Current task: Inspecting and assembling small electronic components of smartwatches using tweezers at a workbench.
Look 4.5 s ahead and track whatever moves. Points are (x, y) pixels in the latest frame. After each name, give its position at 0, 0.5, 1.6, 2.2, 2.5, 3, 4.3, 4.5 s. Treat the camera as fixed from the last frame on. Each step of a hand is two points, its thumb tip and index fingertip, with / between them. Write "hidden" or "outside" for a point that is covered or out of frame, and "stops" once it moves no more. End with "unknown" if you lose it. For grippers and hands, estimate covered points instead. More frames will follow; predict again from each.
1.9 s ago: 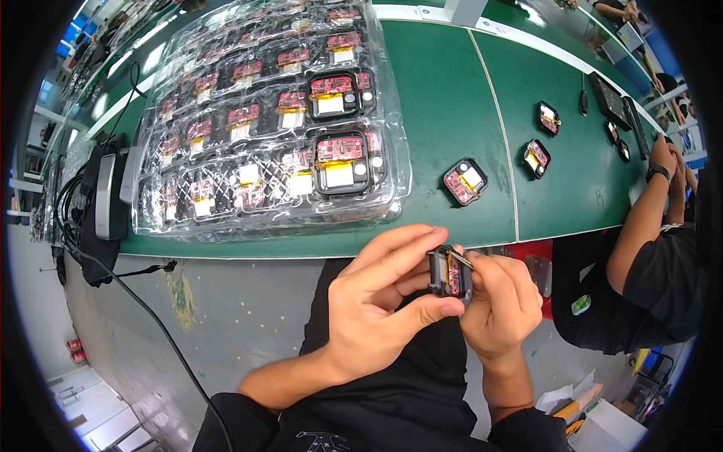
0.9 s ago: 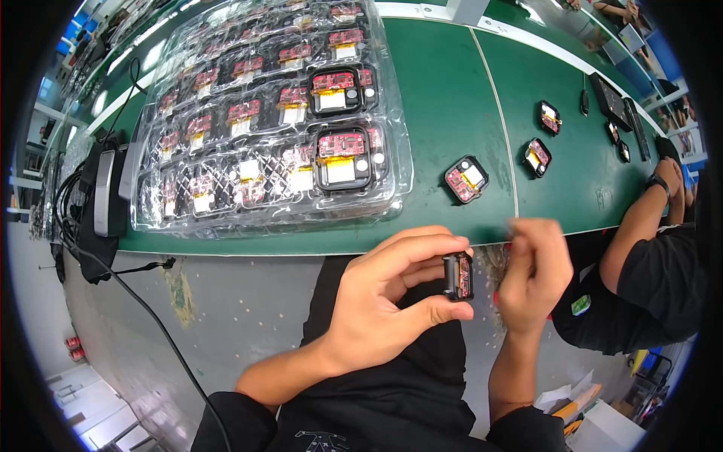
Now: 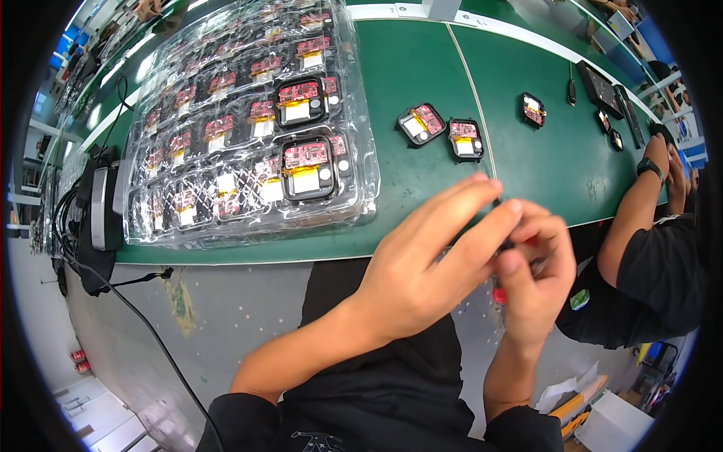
black smartwatch case with red circuit board: (503, 232) (445, 262) (424, 265) (427, 266) (422, 264) (425, 263) (466, 158) (466, 158)
black smartwatch case with red circuit board: (532, 110) (532, 110) (532, 110) (532, 110) (532, 110) (532, 110) (444, 255) (419, 263)
metal tweezers: (518, 211) (490, 275) (452, 253) (451, 256) (452, 254) (457, 251) (495, 302) (494, 273)
left hand: (485, 247)/(501, 202) (457, 310)/(431, 217) (430, 298)/(411, 210) (432, 296)/(416, 214) (427, 288)/(411, 210) (432, 297)/(412, 218) (452, 296)/(434, 213) (430, 312)/(407, 221)
right hand: (491, 258)/(516, 236) (476, 300)/(488, 239) (449, 262)/(461, 249) (449, 261)/(461, 251) (451, 260)/(463, 249) (462, 248)/(471, 237) (431, 308)/(483, 249) (439, 312)/(483, 252)

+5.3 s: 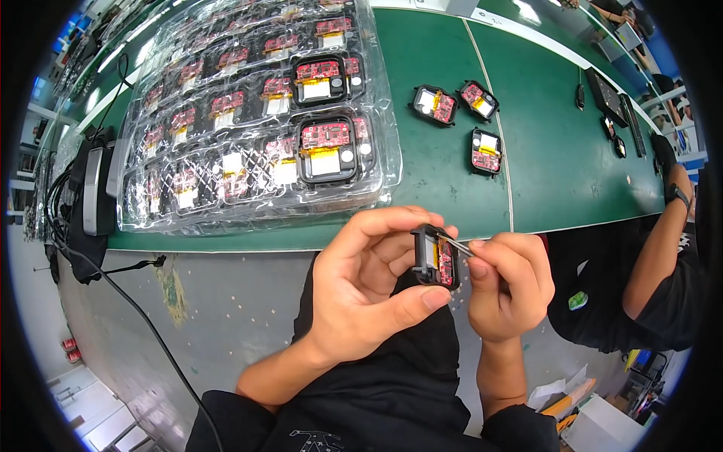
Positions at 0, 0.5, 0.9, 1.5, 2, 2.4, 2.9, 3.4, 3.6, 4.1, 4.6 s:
black smartwatch case with red circuit board: (435, 105) (435, 105) (435, 105) (435, 105) (435, 105) (435, 105) (435, 105) (435, 105) (435, 105) (435, 105) (431, 120)
black smartwatch case with red circuit board: (486, 151) (486, 151) (486, 151) (486, 151) (486, 151) (486, 151) (486, 151) (486, 151) (478, 165) (475, 164) (432, 115)
black smartwatch case with red circuit board: (436, 258) (442, 255) (442, 257) (456, 270) (477, 248) (463, 249) (487, 151) (472, 152) (475, 157) (472, 155) (431, 109)
metal tweezers: (463, 247) (461, 244) (466, 249) (485, 252) (510, 149) (525, 173) stops
left hand: (447, 306)/(417, 210) (449, 294)/(419, 206) (453, 298)/(425, 208) (458, 331)/(441, 229) (466, 287)/(459, 230) (462, 276)/(456, 262) (437, 317)/(441, 309) (439, 318)/(450, 306) stops
right hand: (456, 252)/(472, 240) (453, 246)/(470, 239) (460, 249)/(476, 240) (476, 253)/(489, 241) (521, 159)/(527, 146) (433, 289)/(463, 210) (482, 181)/(493, 141) (481, 185)/(475, 137) (480, 187)/(472, 141) (459, 178)/(470, 139) (417, 122)/(448, 111)

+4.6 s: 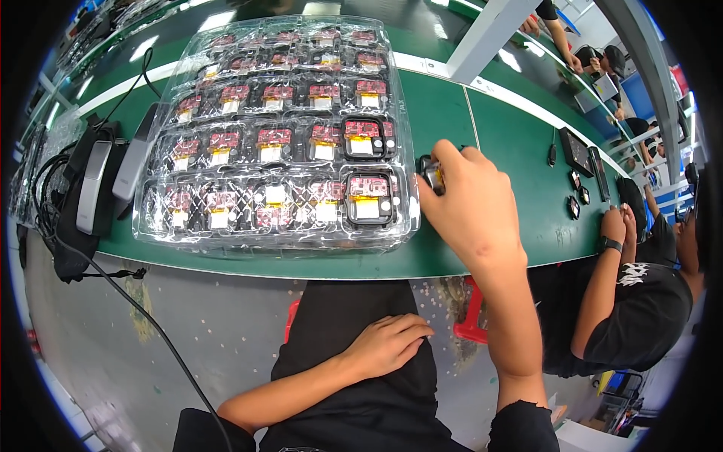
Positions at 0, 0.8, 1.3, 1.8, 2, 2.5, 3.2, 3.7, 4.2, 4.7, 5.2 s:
black smartwatch case with red circuit board: (469, 162) (469, 162) (469, 170) (461, 157) (459, 157) (455, 144) (364, 91) (371, 100) (371, 106) (370, 98) (370, 98)
black smartwatch case with red circuit board: (432, 176) (443, 226) (472, 166) (470, 154) (470, 153) (464, 141) (380, 84) (388, 97) (389, 103) (367, 60) (369, 69)
black smartwatch case with red circuit board: (435, 173) (448, 223) (479, 165) (478, 153) (481, 151) (473, 141) (394, 81) (402, 94) (401, 100) (379, 55) (383, 72)
black smartwatch case with red circuit board: (439, 171) (455, 221) (487, 164) (488, 152) (492, 152) (481, 142) (410, 82) (420, 95) (419, 100) (396, 55) (401, 77)
right hand: (420, 177)/(445, 169) (436, 240)/(448, 209) (483, 179)/(464, 153) (471, 173)/(466, 141) (477, 167)/(468, 138) (464, 162)/(454, 133) (382, 98)/(360, 66) (395, 112)/(363, 71) (398, 118)/(368, 86) (373, 68)/(357, 39) (409, 80)/(373, 65)

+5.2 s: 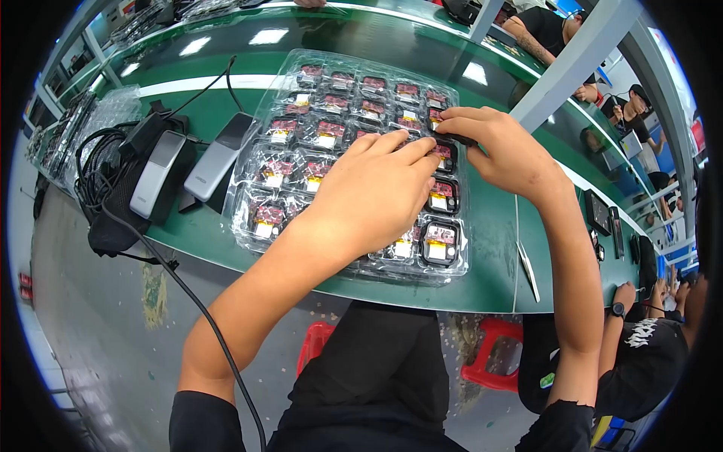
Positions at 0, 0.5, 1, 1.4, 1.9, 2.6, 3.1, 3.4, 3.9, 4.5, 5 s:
black smartwatch case with red circuit board: (454, 133) (456, 132) (450, 131) (452, 136) (452, 136) (452, 91) (438, 96) stops
black smartwatch case with red circuit board: (467, 139) (469, 136) (461, 136) (466, 140) (464, 141) (464, 92) (459, 96) (456, 107) hidden hidden (456, 115)
right hand: (473, 143)/(445, 125) (471, 143)/(443, 129) (468, 145)/(441, 128) (469, 148)/(441, 129) (471, 147)/(441, 128) (450, 101)/(442, 83) (443, 103)/(437, 95) (452, 111)/(433, 101) (468, 116)/(435, 99) (469, 116)/(443, 101) (468, 117)/(440, 104)

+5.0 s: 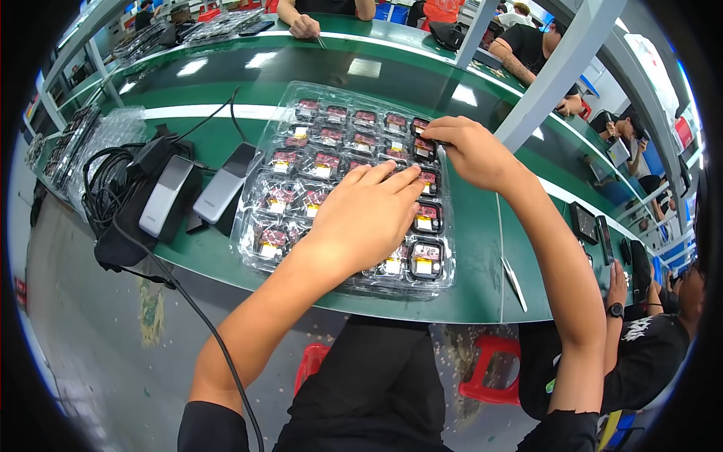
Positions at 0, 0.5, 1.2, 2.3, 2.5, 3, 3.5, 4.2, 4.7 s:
black smartwatch case with red circuit board: (442, 142) (443, 137) (444, 141) hidden hidden (445, 164) (447, 160) hidden hidden
right hand: (452, 144)/(427, 133) (448, 140)/(427, 129) (451, 143)/(427, 132) (455, 163)/(430, 151) (454, 167)/(429, 156) (458, 166)/(430, 156) (458, 160)/(428, 150) (452, 150)/(427, 134) (448, 155)/(427, 135)

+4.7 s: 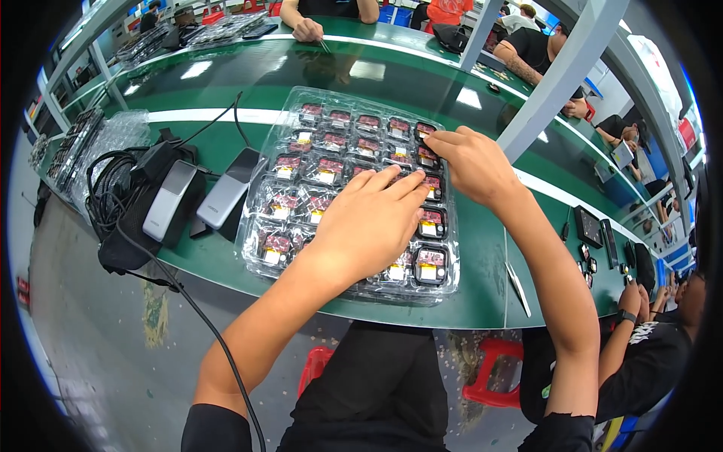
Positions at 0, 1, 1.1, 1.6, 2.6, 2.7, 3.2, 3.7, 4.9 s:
black smartwatch case with red circuit board: hidden (455, 151) (451, 157) (439, 167) (466, 161) (469, 168) (457, 230) (442, 254) (440, 257)
right hand: (452, 159)/(431, 140) (455, 163)/(437, 145) (455, 164)/(436, 147) (448, 167)/(429, 157) (457, 170)/(449, 151) (460, 176)/(455, 157) (457, 242)/(456, 217) (442, 262)/(443, 243) (441, 264)/(442, 246)

